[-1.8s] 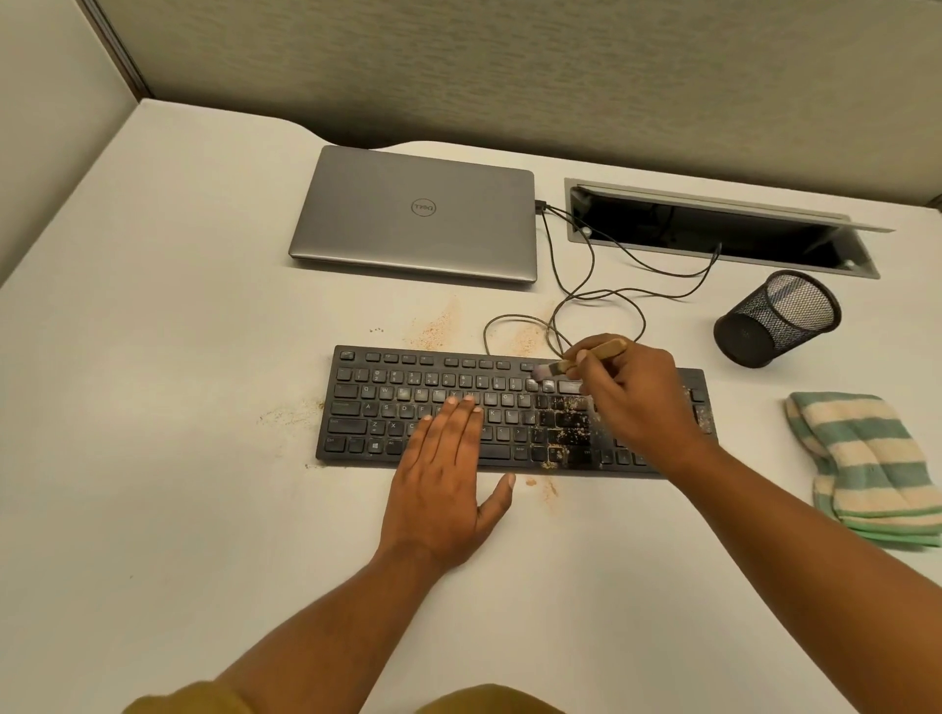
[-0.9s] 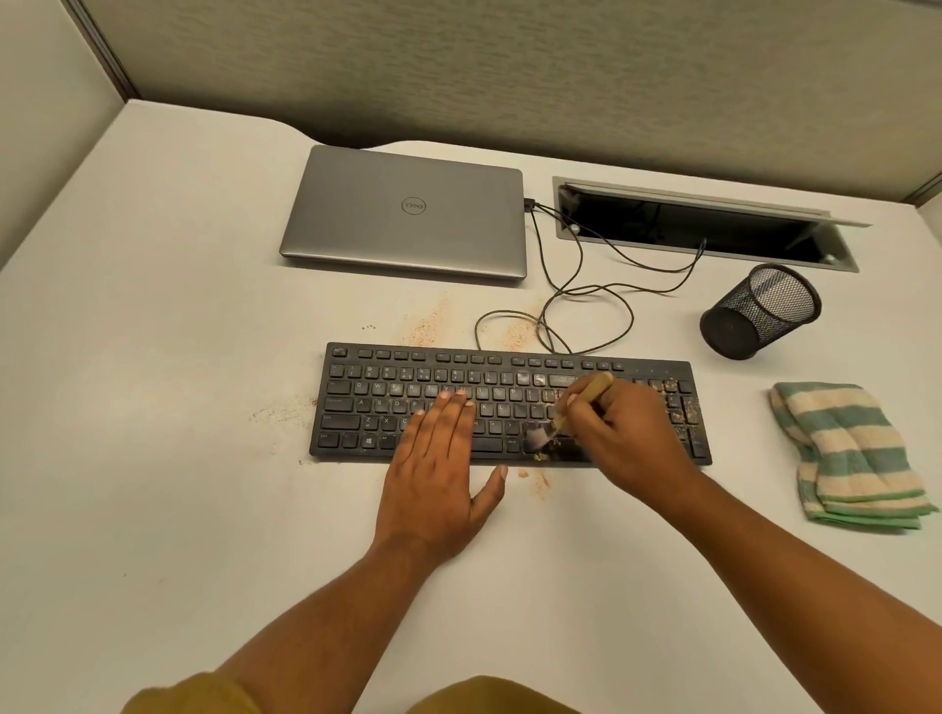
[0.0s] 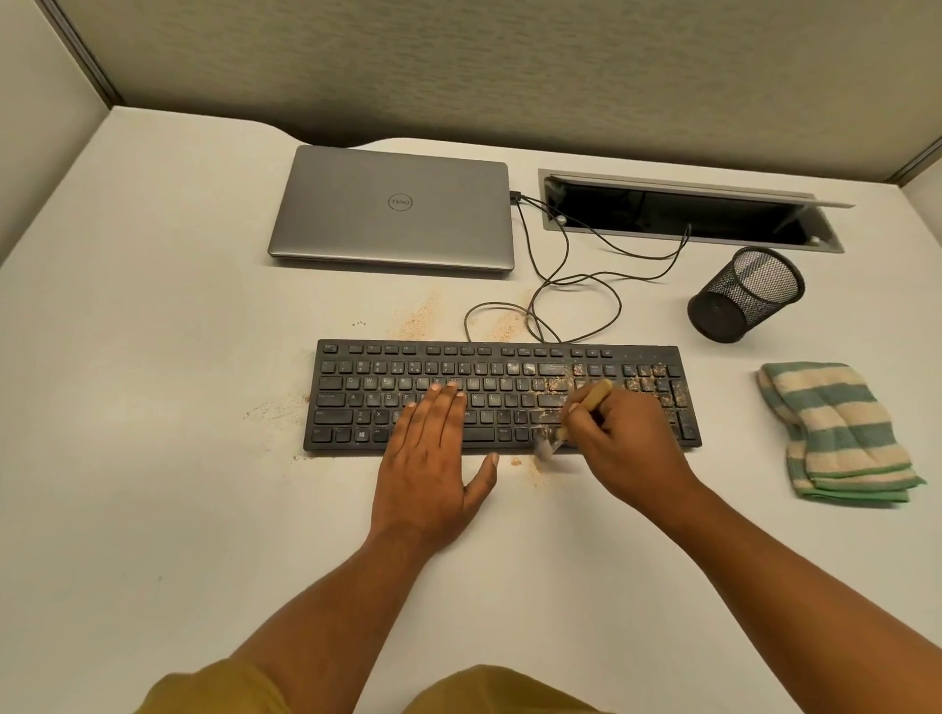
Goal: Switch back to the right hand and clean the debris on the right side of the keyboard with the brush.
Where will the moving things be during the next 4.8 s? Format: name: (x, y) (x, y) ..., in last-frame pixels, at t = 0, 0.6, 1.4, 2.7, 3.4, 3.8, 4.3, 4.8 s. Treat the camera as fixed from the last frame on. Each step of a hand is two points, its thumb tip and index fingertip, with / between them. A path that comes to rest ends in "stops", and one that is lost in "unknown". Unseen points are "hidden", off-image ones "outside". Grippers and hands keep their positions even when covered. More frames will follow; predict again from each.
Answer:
small wooden-handled brush: (571, 420) (586, 408) (582, 419) (621, 386) (636, 390) (619, 393) (618, 362) (628, 365)
right hand: (573, 397)/(560, 423) (594, 399)/(576, 409) (595, 412)/(572, 418) (627, 378)/(604, 392) (641, 380)/(616, 400) (623, 383)/(600, 402) (626, 351)/(602, 370) (640, 352)/(617, 365)

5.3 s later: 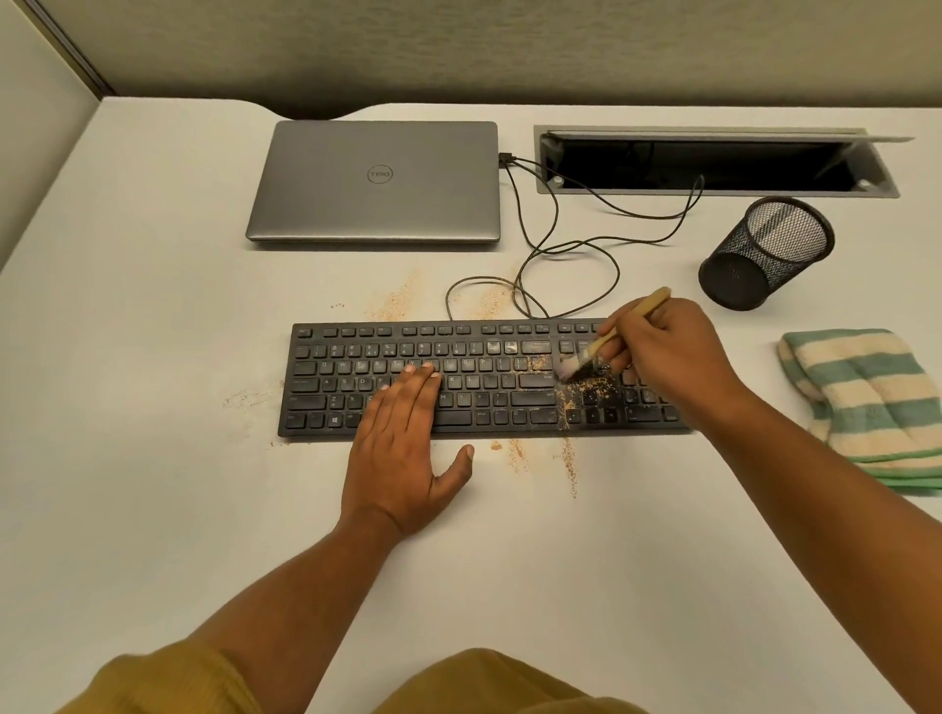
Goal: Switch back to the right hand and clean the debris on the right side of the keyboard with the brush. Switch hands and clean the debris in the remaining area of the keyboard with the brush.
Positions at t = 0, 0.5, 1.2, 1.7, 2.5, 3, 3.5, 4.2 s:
small wooden-handled brush: (611, 336) (566, 347) (607, 361) (574, 484) (514, 409) (519, 302) (520, 324) (449, 310)
left hand: (465, 437)/(433, 372) (465, 440)/(433, 372) (461, 437)/(436, 378) (561, 506)/(580, 442) (538, 413)/(543, 424) (525, 294)/(531, 289) (529, 315)/(532, 315) (454, 298)/(456, 297)
right hand: (628, 315)/(599, 334) (561, 334)/(549, 357) (616, 351)/(589, 356) (544, 504)/(533, 475) (716, 411)/(668, 361) (733, 363)/(721, 344) (725, 360)/(721, 340) (719, 361)/(719, 340)

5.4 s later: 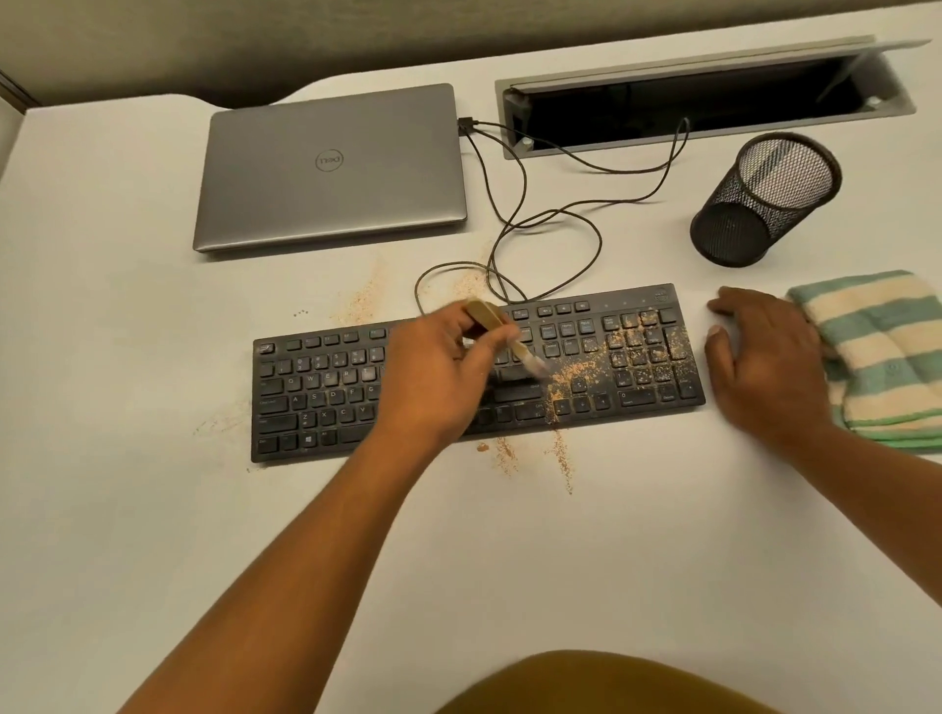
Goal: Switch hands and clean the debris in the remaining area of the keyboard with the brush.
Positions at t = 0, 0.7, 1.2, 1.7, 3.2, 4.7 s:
small wooden-handled brush: (508, 339) (449, 380) (435, 377) (483, 386) (514, 373) (594, 351)
left hand: (510, 325)/(513, 324) (450, 367)/(454, 363) (439, 365)/(445, 360) (480, 379)/(487, 375) (518, 357)/(521, 359) (601, 337)/(602, 342)

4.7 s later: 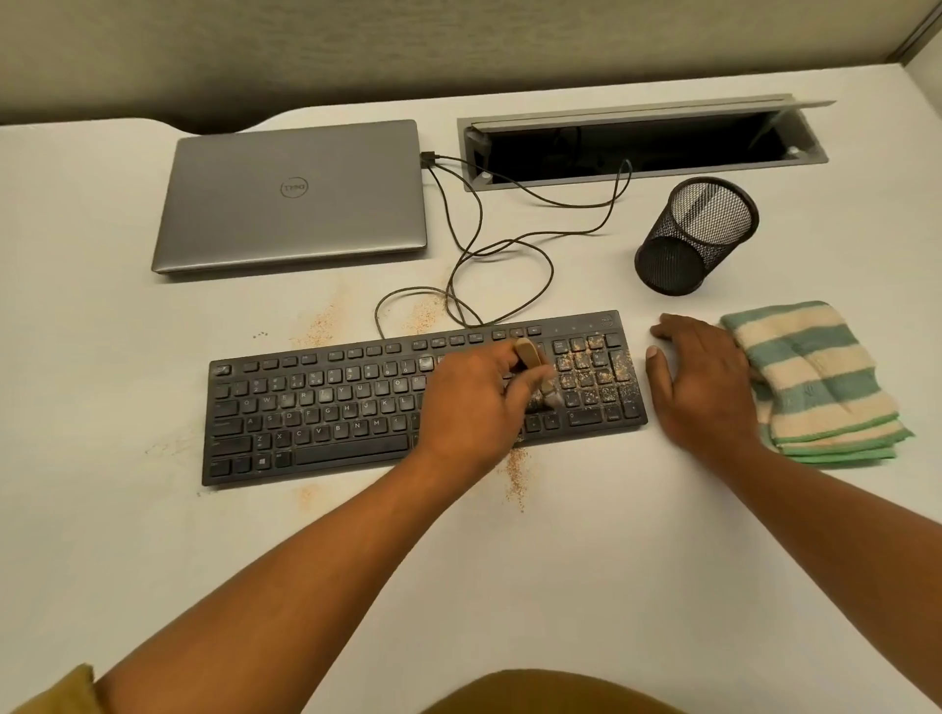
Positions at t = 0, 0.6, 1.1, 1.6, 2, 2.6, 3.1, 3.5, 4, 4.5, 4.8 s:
small wooden-handled brush: (539, 372) (550, 345) (497, 342) (522, 352) (538, 351) (565, 372) (498, 379) (509, 382) (486, 380) (488, 405) (499, 427)
left hand: (545, 359)/(546, 364) (562, 331)/(551, 334) (504, 324)/(504, 326) (528, 336)/(527, 337) (551, 336)/(542, 335) (580, 361)/(570, 363) (508, 367)/(508, 363) (519, 369)/(517, 366) (496, 364)/(492, 362) (488, 393)/(493, 392) (501, 420)/(509, 417)

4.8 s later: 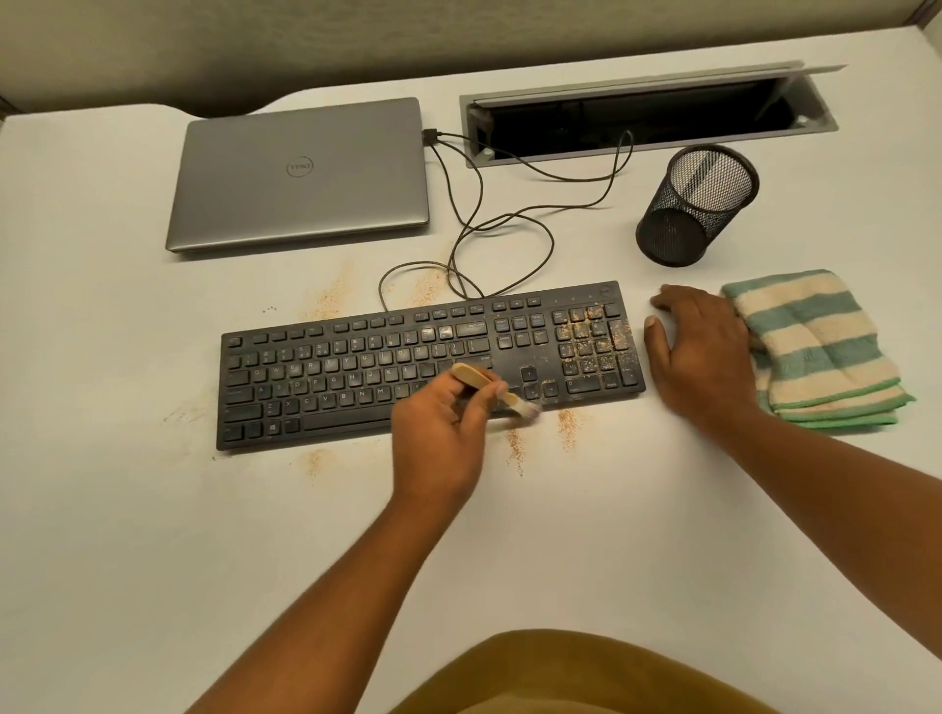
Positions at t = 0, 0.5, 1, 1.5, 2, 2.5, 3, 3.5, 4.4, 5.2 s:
small wooden-handled brush: (496, 390) (499, 380) (518, 362) (537, 344) (558, 336) (550, 322) (606, 349) (568, 357) (554, 351) (542, 347)
left hand: (498, 384)/(506, 380) (502, 372)/(510, 369) (519, 342)/(522, 347) (539, 325)/(537, 327) (567, 323)/(562, 323) (573, 325)/(567, 321) (473, 383)/(434, 344) (444, 404)/(398, 360) stops
right hand: (655, 320)/(659, 304) (656, 320)/(660, 303) (654, 319)/(658, 302) (654, 319)/(658, 303) (653, 318)/(658, 302) (644, 314)/(642, 296) (615, 342)/(585, 350) (574, 350)/(551, 367) (550, 341)/(532, 368) (537, 329)/(540, 367)

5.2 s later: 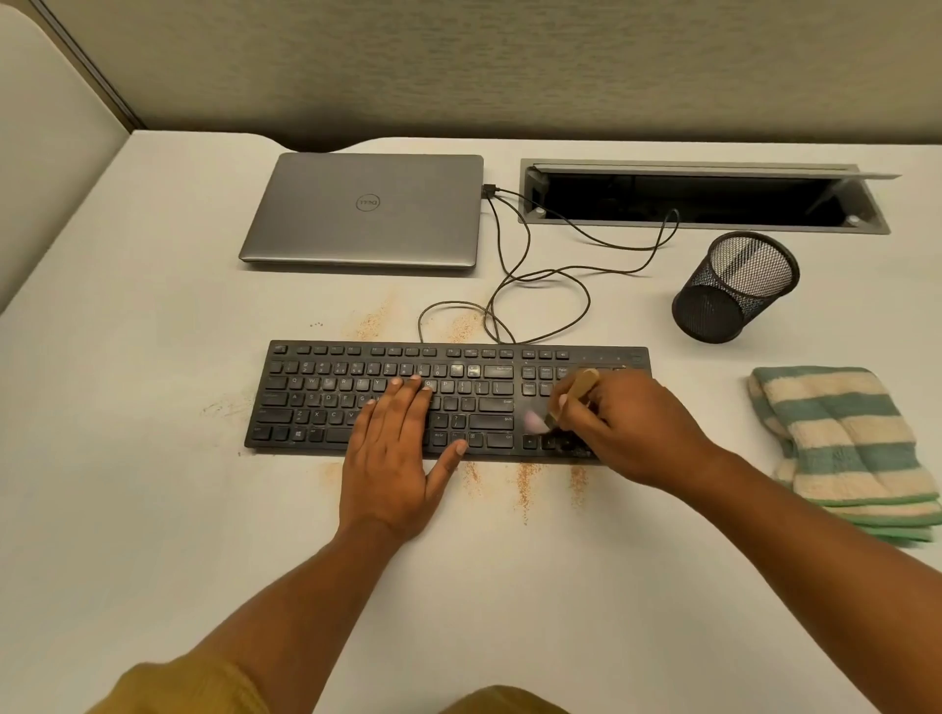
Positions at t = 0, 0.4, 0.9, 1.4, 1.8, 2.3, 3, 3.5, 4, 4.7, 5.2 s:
small wooden-handled brush: (564, 400) (554, 366) (528, 376) (520, 390) (558, 351) (489, 394) (496, 415) (497, 405) (516, 382) (643, 366) (647, 356)
right hand: (562, 382)/(559, 419) (553, 357)/(539, 383) (530, 367)/(509, 390) (511, 363)/(513, 406) (560, 338)/(543, 368) (483, 380)/(476, 410) (489, 392)/(486, 427) (503, 383)/(480, 409) (517, 359)/(498, 391) (653, 349)/(625, 385) (656, 341)/(630, 368)

